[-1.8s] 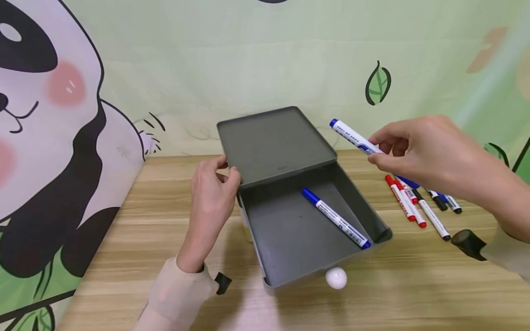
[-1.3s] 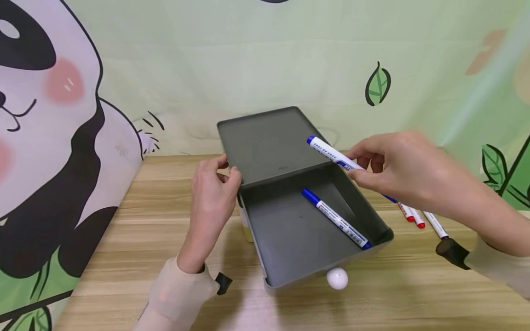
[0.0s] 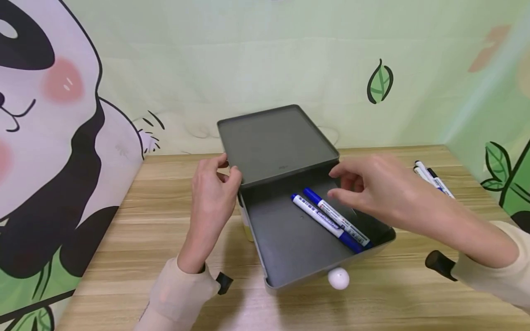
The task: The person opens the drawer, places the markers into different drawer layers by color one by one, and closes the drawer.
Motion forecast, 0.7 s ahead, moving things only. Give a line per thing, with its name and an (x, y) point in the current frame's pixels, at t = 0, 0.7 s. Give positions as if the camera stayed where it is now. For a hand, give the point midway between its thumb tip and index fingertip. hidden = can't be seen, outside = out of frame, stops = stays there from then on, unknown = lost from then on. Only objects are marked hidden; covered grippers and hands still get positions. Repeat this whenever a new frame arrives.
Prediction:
right hand: (321, 187) (358, 165)

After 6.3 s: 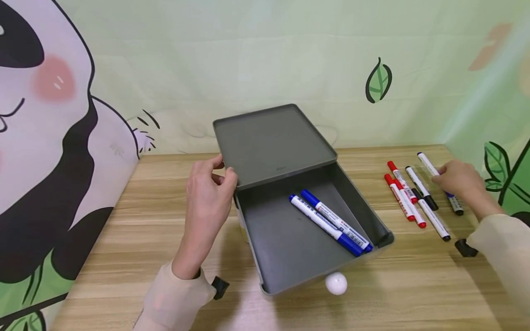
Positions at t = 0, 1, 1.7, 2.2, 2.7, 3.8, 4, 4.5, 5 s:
blue-capped whiteboard marker: hidden (443, 165) (430, 169) (417, 169) (401, 178) (339, 201) (335, 206) (325, 207) (310, 233)

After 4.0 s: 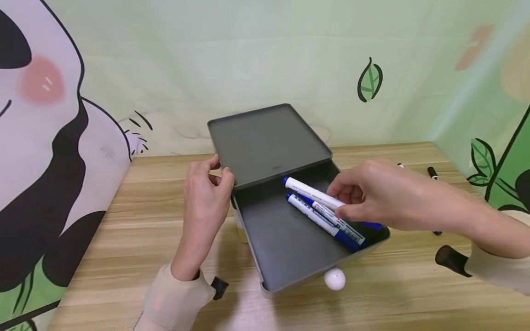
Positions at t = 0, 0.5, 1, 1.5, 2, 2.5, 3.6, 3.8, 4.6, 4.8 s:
blue-capped whiteboard marker: (331, 203) (322, 205) (308, 231) (308, 231) (308, 231) (308, 231) (308, 231) (308, 231) (305, 227) (305, 225)
right hand: (324, 206) (315, 209) (317, 203) (336, 198) (348, 223) (348, 248) (330, 276) (328, 277) (321, 270) (320, 266)

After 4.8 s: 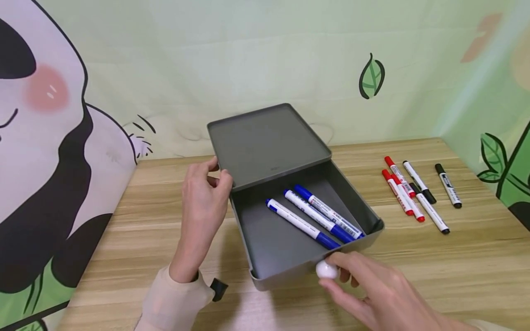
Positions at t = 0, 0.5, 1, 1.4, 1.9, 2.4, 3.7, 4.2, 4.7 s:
blue-capped whiteboard marker: (320, 217) (310, 206) (303, 194) (298, 186) (296, 177) hidden hidden hidden hidden
blue-capped whiteboard marker: (303, 225) (295, 212) (290, 199) (286, 190) (284, 182) hidden hidden hidden hidden
gray drawer with white knob: (303, 220) (299, 212) (293, 204) (291, 200) (287, 194) (283, 189) stops
right hand: (318, 268) (312, 250) (302, 231) (298, 221) (289, 208) (282, 197) (286, 200) (281, 209) (278, 210)

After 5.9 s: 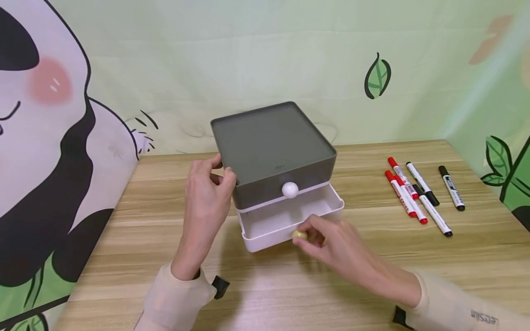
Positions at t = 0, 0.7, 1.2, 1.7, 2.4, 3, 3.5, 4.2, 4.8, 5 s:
white drawer with yellow knob: (291, 220) (294, 229) (298, 236) (301, 241) (303, 248) stops
right hand: (292, 234) (298, 250) (303, 265) (307, 277) (312, 290) (314, 290) (316, 285) (350, 240) (388, 187) (393, 176)

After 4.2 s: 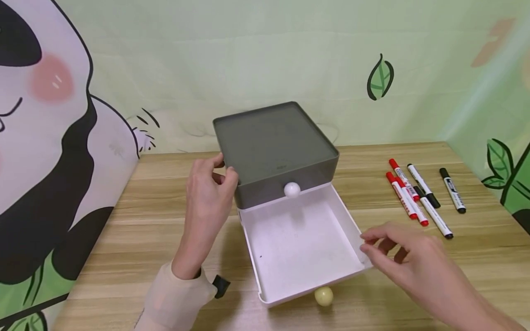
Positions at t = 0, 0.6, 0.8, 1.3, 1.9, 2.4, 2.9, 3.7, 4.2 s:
right hand: (352, 241) (390, 188) (395, 178) (395, 176) (390, 189) (387, 194) (389, 201) (388, 202) (388, 198)

